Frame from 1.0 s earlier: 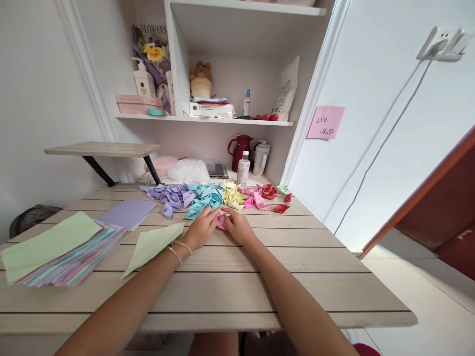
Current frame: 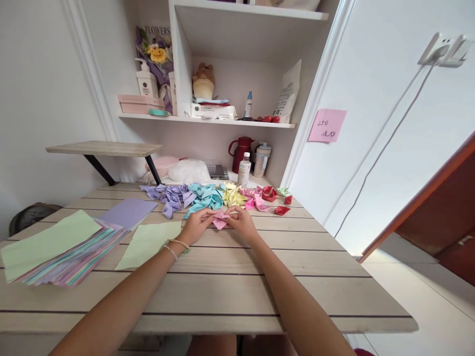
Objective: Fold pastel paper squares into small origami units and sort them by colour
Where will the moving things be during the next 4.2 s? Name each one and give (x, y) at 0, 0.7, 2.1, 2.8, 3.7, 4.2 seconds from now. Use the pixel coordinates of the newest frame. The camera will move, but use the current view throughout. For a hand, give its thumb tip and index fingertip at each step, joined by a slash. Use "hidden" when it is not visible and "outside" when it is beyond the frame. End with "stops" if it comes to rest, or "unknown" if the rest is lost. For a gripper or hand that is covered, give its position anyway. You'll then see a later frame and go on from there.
left hand: (217, 218)/(220, 214) (215, 216)/(215, 212) (223, 223)/(221, 215) (220, 222)/(221, 226) (215, 213)/(214, 217) (220, 223)/(220, 219)
right hand: (223, 219)/(226, 215) (227, 214)/(228, 209) (229, 215)/(226, 213) (224, 222)/(222, 222) (217, 227)/(218, 227) (222, 227)/(224, 226)

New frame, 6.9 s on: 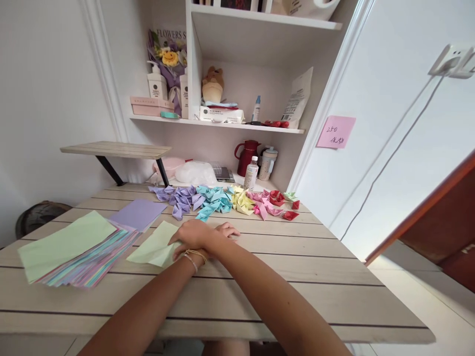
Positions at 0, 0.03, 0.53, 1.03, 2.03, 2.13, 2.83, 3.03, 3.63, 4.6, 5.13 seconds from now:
light green paper square: (157, 246) (158, 247) (236, 208) (227, 211) (234, 211) (234, 212) (226, 212) (225, 218) (237, 220) (238, 209) (233, 212)
left hand: (237, 244)/(241, 238) (237, 244)/(241, 238) (232, 225)/(224, 208) (227, 220)/(215, 201) (225, 215)/(224, 213) (226, 217)/(224, 213) (224, 219)/(223, 211) (218, 224)/(222, 216) (226, 218)/(229, 213) (228, 219)/(227, 215) (232, 225)/(232, 213)
right hand: (177, 254)/(173, 245) (176, 253)/(173, 246) (243, 215)/(241, 202) (236, 226)/(232, 222) (244, 218)/(245, 222) (245, 218)/(246, 217) (232, 235)/(230, 214) (237, 232)/(234, 215) (237, 231)/(234, 221) (239, 224)/(240, 222) (240, 223)/(239, 223)

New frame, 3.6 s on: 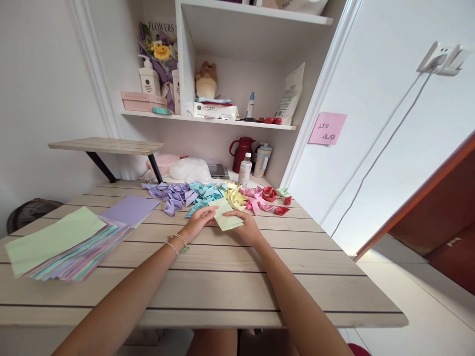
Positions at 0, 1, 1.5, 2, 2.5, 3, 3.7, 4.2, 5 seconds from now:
light green paper square: (226, 215) (227, 204) (221, 207) (224, 212) (224, 210) (225, 214) (226, 227) (227, 230) (226, 236)
left hand: (216, 213)/(220, 209) (218, 214)/(217, 211) (221, 220)/(222, 209) (221, 218)/(221, 215) (220, 215)/(218, 220) (218, 215)/(217, 221) (219, 216)/(221, 223) (222, 223)/(224, 224) (224, 220)/(221, 230)
right hand: (227, 226)/(224, 216) (228, 219)/(229, 218) (229, 218)/(229, 218) (229, 217)/(230, 217) (232, 213)/(235, 206) (233, 214)/(230, 217) (230, 223)/(226, 220) (229, 229)/(224, 224) (222, 231)/(223, 216)

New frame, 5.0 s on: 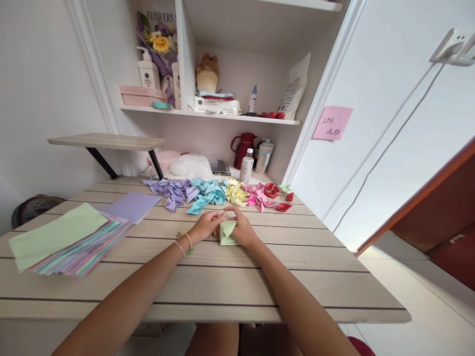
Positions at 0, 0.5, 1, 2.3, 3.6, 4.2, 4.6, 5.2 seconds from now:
light green paper square: (228, 232) (223, 231) (220, 234) (223, 213) (223, 220) (225, 221) stops
left hand: (226, 216)/(222, 226) (224, 215)/(221, 218) (223, 218)/(219, 216) (221, 212)/(221, 209) (220, 212)/(219, 216) (224, 217)/(224, 215) (224, 219)/(224, 211) (224, 216)/(225, 222)
right hand: (224, 227)/(224, 212) (225, 228)/(223, 207) (224, 227)/(225, 228) (230, 213)/(226, 214) (229, 218)/(224, 224) (234, 225)/(225, 218) (232, 222)/(228, 219) (231, 221)/(228, 217)

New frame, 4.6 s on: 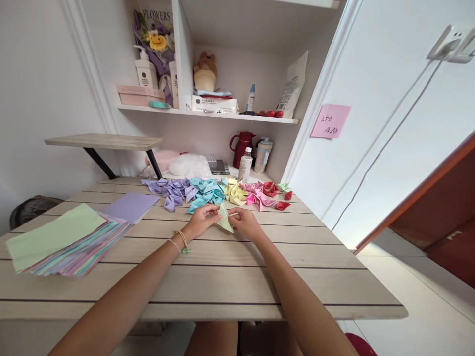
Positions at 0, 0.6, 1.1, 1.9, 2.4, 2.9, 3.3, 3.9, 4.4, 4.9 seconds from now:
left hand: (223, 218)/(222, 211) (222, 216)/(224, 221) (223, 217)/(222, 212) (222, 217)/(220, 211) (219, 212)/(220, 210) (220, 215)/(220, 215) (219, 212)/(218, 211) (220, 214)/(220, 213) stops
right hand: (230, 221)/(226, 218) (230, 220)/(226, 216) (229, 222)/(223, 215) (233, 213)/(231, 209) (229, 214)/(228, 211) (227, 217)/(222, 214) (225, 217)/(225, 207) (227, 217)/(224, 217) (228, 217)/(223, 215) (231, 215)/(228, 211)

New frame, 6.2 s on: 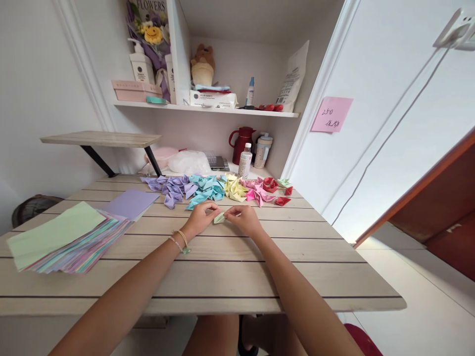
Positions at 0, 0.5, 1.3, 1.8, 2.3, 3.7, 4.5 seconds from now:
light green paper square: (220, 218) (220, 219) (220, 219) (217, 220) (226, 213) (219, 207) (292, 186)
left hand: (221, 211)/(222, 215) (222, 214)/(224, 216) (222, 213)/(224, 215) (220, 209)/(221, 210) (222, 215)/(223, 209) (214, 202)/(216, 198) (217, 202)/(218, 203)
right hand: (227, 216)/(225, 218) (228, 219)/(226, 219) (227, 218)/(225, 219) (220, 220)/(220, 222) (229, 215)/(229, 216) (226, 213)/(222, 211) (292, 185)/(292, 189)

